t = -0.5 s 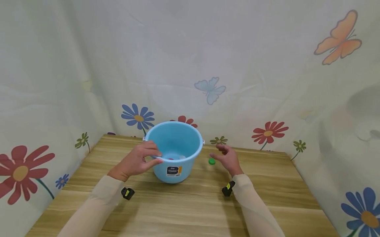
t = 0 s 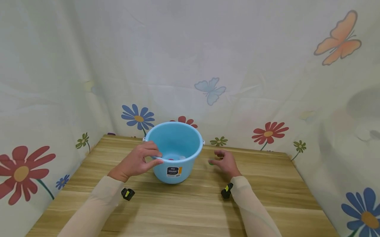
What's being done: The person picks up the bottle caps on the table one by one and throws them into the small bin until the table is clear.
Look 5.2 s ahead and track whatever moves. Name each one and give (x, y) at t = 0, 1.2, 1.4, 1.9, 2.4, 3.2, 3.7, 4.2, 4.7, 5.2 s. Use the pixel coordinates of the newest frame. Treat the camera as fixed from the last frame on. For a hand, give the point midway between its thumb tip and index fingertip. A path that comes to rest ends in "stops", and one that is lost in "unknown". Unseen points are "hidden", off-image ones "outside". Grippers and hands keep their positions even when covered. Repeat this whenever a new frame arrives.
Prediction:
green bottle cap: hidden (212, 161) (212, 161) (213, 161) (213, 160) (218, 156) (216, 152) (213, 146) (208, 145) (203, 143)
right hand: (208, 155) (207, 160) (207, 160) (207, 160) (207, 159) (213, 155) (211, 151) (208, 145) (203, 144) (197, 142)

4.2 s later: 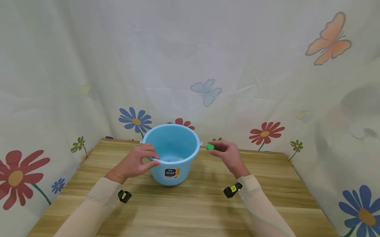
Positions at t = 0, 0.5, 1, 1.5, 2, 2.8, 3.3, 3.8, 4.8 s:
green bottle cap: (210, 147) (205, 145) (199, 143) (193, 142) (189, 140) (188, 137) (187, 137) (186, 137) hidden
right hand: (205, 146) (200, 144) (194, 143) (189, 142) (185, 140) (184, 137) (183, 138) (182, 137) (188, 136)

